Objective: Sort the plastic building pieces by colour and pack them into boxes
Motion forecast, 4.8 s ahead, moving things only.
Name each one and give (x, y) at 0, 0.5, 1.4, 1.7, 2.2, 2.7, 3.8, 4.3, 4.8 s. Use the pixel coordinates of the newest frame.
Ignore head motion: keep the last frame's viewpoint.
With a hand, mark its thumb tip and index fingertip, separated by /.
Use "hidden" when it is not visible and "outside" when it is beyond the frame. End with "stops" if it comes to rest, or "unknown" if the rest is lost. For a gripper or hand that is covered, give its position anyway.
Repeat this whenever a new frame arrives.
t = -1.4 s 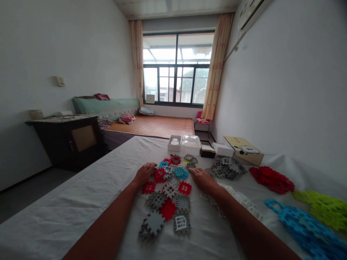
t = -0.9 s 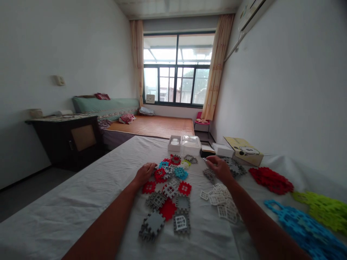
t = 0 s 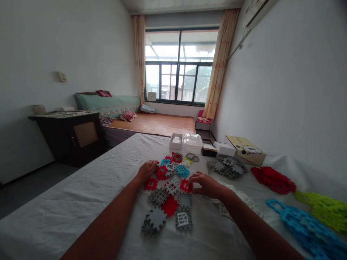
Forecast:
red four-pane tile: (186, 186) (196, 168) hidden hidden hidden hidden hidden hidden hidden
solid red tile: (170, 206) (170, 206) (170, 206) (168, 206) (209, 158) (264, 172) hidden hidden hidden
grey four-pane tile: (171, 186) (171, 186) (171, 186) (171, 186) (171, 186) (171, 186) (199, 174) (235, 163) hidden
right hand: (193, 192)/(188, 189) (201, 166)/(199, 167) (190, 182)/(186, 181) (170, 219)/(171, 214) (217, 156)/(217, 159) (277, 164)/(284, 163) (202, 169)/(201, 168) (243, 159)/(240, 159) (187, 200)/(177, 196)

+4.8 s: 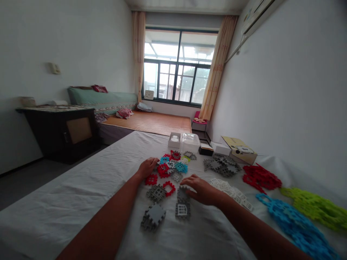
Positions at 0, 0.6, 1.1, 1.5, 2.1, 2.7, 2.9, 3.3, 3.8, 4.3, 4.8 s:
grey square frame tile: (183, 194) (227, 165) hidden hidden hidden hidden hidden hidden hidden hidden hidden
grey tile with white window: (183, 210) (183, 210) (183, 210) (183, 212) (233, 185) (263, 168) (261, 162) (231, 157) hidden hidden hidden
solid grey tile: hidden hidden (255, 174) (255, 174) (255, 174) (255, 174) (255, 174) (254, 174) (252, 173) (246, 153) hidden
right hand: (187, 193)/(177, 189) (233, 166)/(230, 164) (217, 175)/(213, 174) (188, 226)/(180, 200) (224, 185)/(210, 175) (261, 169)/(263, 160) (257, 166)/(258, 157) (227, 159)/(229, 151) (253, 178)/(250, 171) (241, 155)/(243, 156) (193, 159)/(188, 155)

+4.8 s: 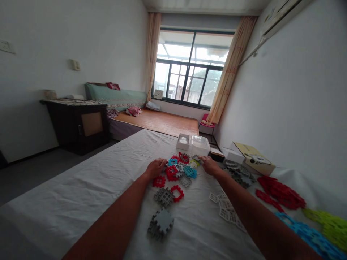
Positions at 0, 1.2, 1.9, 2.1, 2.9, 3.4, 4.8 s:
small grey tile: (185, 181) (185, 181) (185, 181) (185, 181) (185, 181) (178, 177) (212, 198)
right hand: (203, 164)/(198, 158) (203, 167)/(202, 168) (189, 160)/(189, 154) (183, 161)/(182, 156) (191, 173)/(190, 167) (178, 183)/(173, 172) (217, 199)/(212, 197)

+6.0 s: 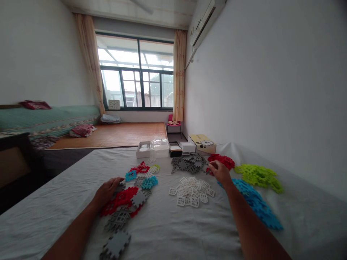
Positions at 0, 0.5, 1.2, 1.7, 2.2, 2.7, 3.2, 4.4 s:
solid grey tile: (139, 198) (139, 198) (139, 198) (139, 198) (153, 183) (171, 170) hidden hidden
dark grey lattice tile: (119, 219) (119, 219) (119, 219) (119, 219) (119, 219) (119, 219) (118, 222) (182, 169)
right hand: (209, 165)/(208, 165) (215, 172)/(209, 168) (210, 172)/(206, 167) (142, 213)/(135, 205) (150, 190)/(149, 181) (169, 170)/(169, 163) (126, 228)/(118, 226) (190, 170)/(185, 170)

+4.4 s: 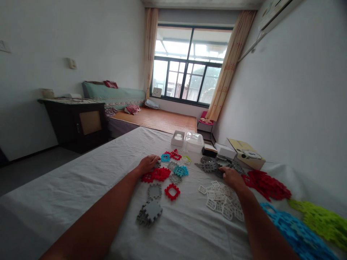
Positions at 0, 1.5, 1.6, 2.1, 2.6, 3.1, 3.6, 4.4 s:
light grey patterned tile: (175, 178) (186, 177) (185, 182) (211, 162) hidden hidden hidden hidden
red square frame tile: (172, 191) (172, 191) (172, 191) (172, 191) (171, 194) (170, 184) (202, 185) (248, 178)
right hand: (225, 175)/(218, 171) (189, 173)/(186, 169) (187, 176)/(185, 171) (212, 161)/(215, 157) (174, 199)/(172, 189) (178, 185)/(174, 185) (208, 186)/(204, 181) (246, 184)/(244, 170)

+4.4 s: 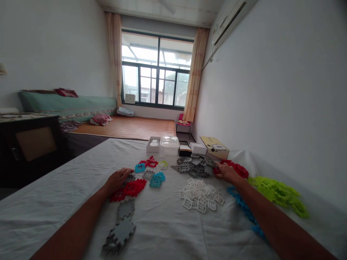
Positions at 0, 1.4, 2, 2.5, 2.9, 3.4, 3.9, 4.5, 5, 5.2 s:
lime green frame tile: (163, 165) (163, 165) (163, 165) (163, 165) (163, 165) (163, 165) (163, 165) (163, 165) (156, 178) (157, 179)
grey triangular tile: hidden hidden hidden hidden (160, 171) (165, 177) (174, 169) (177, 169) hidden hidden
red open frame tile: (152, 163) (152, 163) (145, 167) (149, 178) stops
blue frame tile: (140, 168) (140, 168) (138, 173) (128, 186) stops
right hand: (217, 175)/(215, 164) (146, 171)/(145, 168) (140, 168)/(143, 165) (162, 159)/(159, 157) (160, 168)/(156, 168) (169, 180)/(166, 177) (177, 178)/(174, 178) (181, 177)/(183, 181) (164, 183)/(158, 177) (164, 184)/(162, 174)

